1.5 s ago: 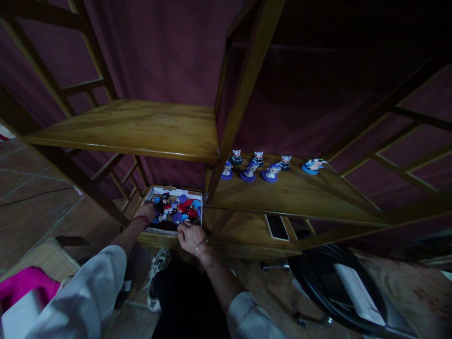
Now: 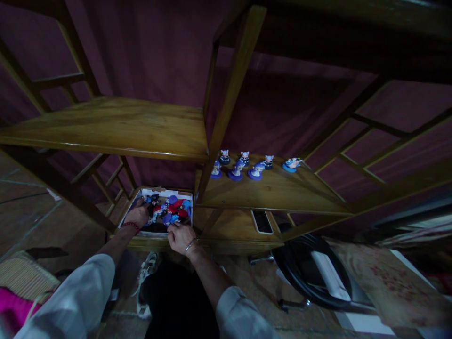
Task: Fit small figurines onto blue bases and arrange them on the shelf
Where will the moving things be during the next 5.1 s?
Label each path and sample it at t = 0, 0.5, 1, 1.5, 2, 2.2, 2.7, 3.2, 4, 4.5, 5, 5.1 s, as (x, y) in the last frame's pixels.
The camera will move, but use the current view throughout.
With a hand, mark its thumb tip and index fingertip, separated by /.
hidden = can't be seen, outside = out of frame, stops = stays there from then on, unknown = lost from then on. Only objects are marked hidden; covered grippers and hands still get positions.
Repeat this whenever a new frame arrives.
left hand: (146, 212)/(150, 206) (148, 211)/(151, 206) (157, 209)/(159, 205) (161, 208)/(162, 208) (168, 204)/(172, 200) (171, 206)/(173, 201) (167, 203)/(169, 200) (174, 203)/(171, 201) (172, 204)/(169, 199) (168, 200)/(168, 200) (165, 200)/(166, 198) (164, 200)/(165, 197)

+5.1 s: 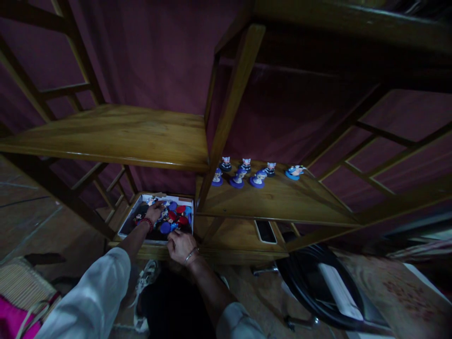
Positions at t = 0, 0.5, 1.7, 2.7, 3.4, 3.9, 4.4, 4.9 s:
small white and purple figurine: hidden (162, 208) (166, 224) (172, 224) (173, 224) (174, 225) (179, 224) (180, 230)
left hand: (164, 206)/(165, 203) (163, 210)/(165, 206) (168, 224)/(166, 225) (165, 228)/(166, 226) (164, 229)/(164, 220) (165, 230)/(167, 221) (167, 228)/(171, 218) (166, 239)/(172, 223)
right hand: (171, 241)/(170, 242) (171, 241)/(169, 242) (172, 229)/(170, 220) (173, 228)/(174, 220) (172, 227)/(173, 219) (173, 227)/(174, 219) (177, 227)/(179, 221) (179, 233)/(180, 225)

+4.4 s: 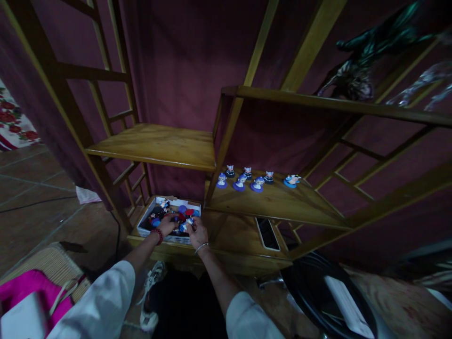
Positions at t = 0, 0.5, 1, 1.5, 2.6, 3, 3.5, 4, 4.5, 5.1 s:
small white and purple figurine: (189, 221) (191, 225) (193, 227) (204, 232) (225, 242) (231, 246) (236, 249) (239, 250) (242, 252) (242, 247)
round blue-purple base: (176, 219) (179, 228) (182, 236) (193, 245) (216, 253) (222, 257) (229, 266) (232, 269) (235, 270) (234, 264)
left hand: (178, 225)/(182, 217) (179, 231)/(184, 218) (181, 240)/(187, 224) (191, 248)/(196, 230) (215, 257)/(218, 239) (218, 257)/(223, 245) (223, 260)/(229, 257) (225, 260)/(231, 260) (227, 262)/(233, 262) (227, 258)/(233, 256)
right hand: (188, 224)/(189, 219) (190, 227)/(190, 221) (193, 231)/(194, 224) (203, 237)/(204, 229) (226, 249)/(227, 234) (230, 253)/(231, 236) (236, 259)/(234, 239) (240, 262)/(236, 240) (243, 264)/(237, 242) (242, 257)/(239, 236)

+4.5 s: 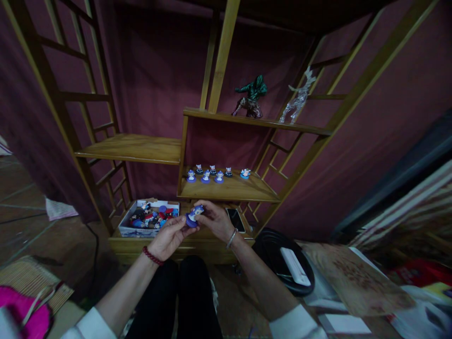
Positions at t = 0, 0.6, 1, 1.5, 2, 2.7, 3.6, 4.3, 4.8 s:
left hand: (187, 218)/(192, 219) (188, 216)/(192, 215) (189, 216)/(193, 216) (191, 219)/(195, 210) (193, 220)/(195, 208) (193, 220)/(196, 214) (190, 221)/(193, 222) stops

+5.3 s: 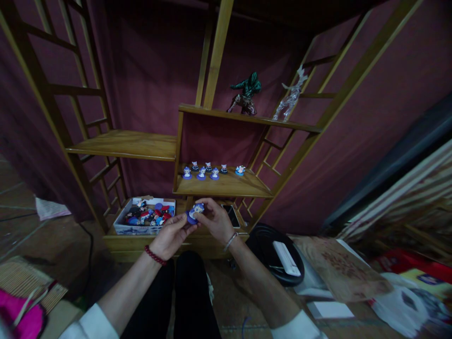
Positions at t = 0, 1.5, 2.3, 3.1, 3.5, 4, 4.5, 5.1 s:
small white and purple figurine: (198, 210) (199, 209) (201, 208) (214, 206) (221, 203) (226, 198) (231, 196) (234, 193)
round blue-purple base: (192, 218) (193, 217) (197, 217) (211, 214) (218, 211) (225, 205) (230, 203) (233, 199)
left hand: (188, 217)/(192, 217) (192, 217)/(195, 212) (193, 216)/(195, 210) (208, 214)/(209, 207) (216, 210)/(217, 205) (222, 205)/(223, 200) (228, 202)/(227, 200) (231, 198)/(227, 196)
right hand: (196, 215)/(196, 204) (197, 214)/(199, 205) (201, 214)/(201, 202) (214, 212)/(214, 202) (222, 209)/(220, 202) (223, 210)/(223, 199) (228, 207)/(229, 197) (231, 202)/(231, 195)

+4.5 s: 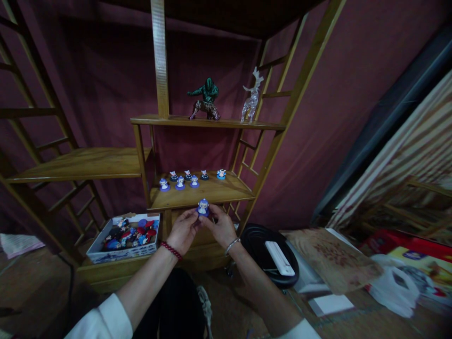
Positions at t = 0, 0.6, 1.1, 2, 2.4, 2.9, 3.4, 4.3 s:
small white and purple figurine: (203, 205) (208, 201) (211, 194) (215, 183) (214, 180) (213, 178) stops
round blue-purple base: (203, 213) (208, 208) (211, 201) (215, 188) (214, 185) (213, 183) stops
left hand: (200, 213)/(199, 210) (205, 208)/(202, 205) (206, 204)/(206, 198) (209, 196)/(217, 190) (209, 195)/(217, 188) stops
right hand: (201, 217)/(203, 206) (206, 212)/(206, 203) (210, 204)/(210, 197) (214, 192)/(214, 186) (213, 188)/(213, 183) (212, 186)/(212, 181) stops

